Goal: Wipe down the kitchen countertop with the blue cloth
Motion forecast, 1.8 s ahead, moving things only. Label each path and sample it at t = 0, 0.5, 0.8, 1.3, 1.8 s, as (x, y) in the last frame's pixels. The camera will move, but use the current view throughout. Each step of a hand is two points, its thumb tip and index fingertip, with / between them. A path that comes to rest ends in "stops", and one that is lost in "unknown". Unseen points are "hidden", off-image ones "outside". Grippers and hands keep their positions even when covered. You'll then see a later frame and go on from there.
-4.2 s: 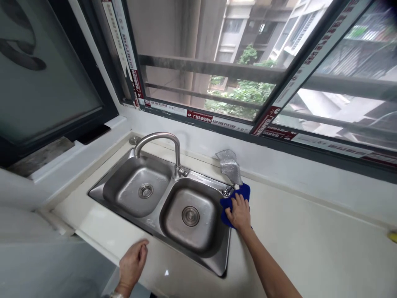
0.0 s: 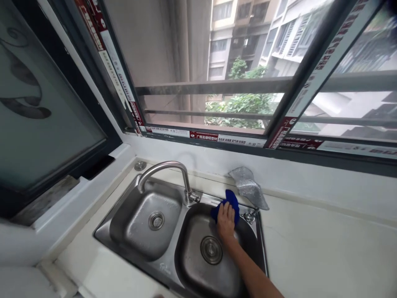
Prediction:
blue cloth: (227, 207) (200, 201) (185, 223) (172, 264) outside
right hand: (223, 217)/(221, 204) (200, 209)/(195, 203) (182, 233)/(174, 229) (181, 287)/(166, 284) (273, 296)/(266, 276)

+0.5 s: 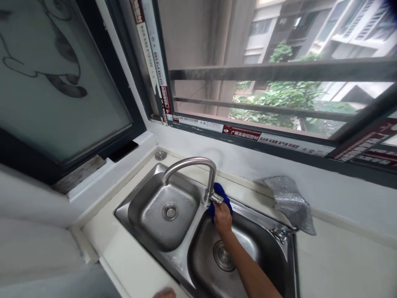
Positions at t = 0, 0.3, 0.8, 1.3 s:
blue cloth: (220, 201) (200, 221) (184, 258) outside
right hand: (218, 210)/(213, 202) (197, 230)/(189, 224) (191, 282)/(176, 275) outside

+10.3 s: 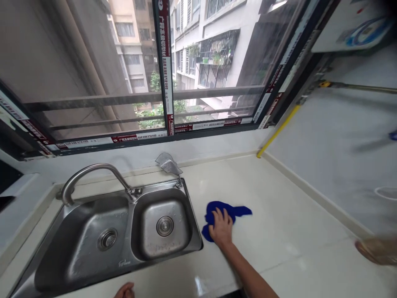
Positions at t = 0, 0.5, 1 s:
blue cloth: (221, 219) (246, 265) hidden
right hand: (214, 227)/(213, 213) (246, 286)/(239, 263) unknown

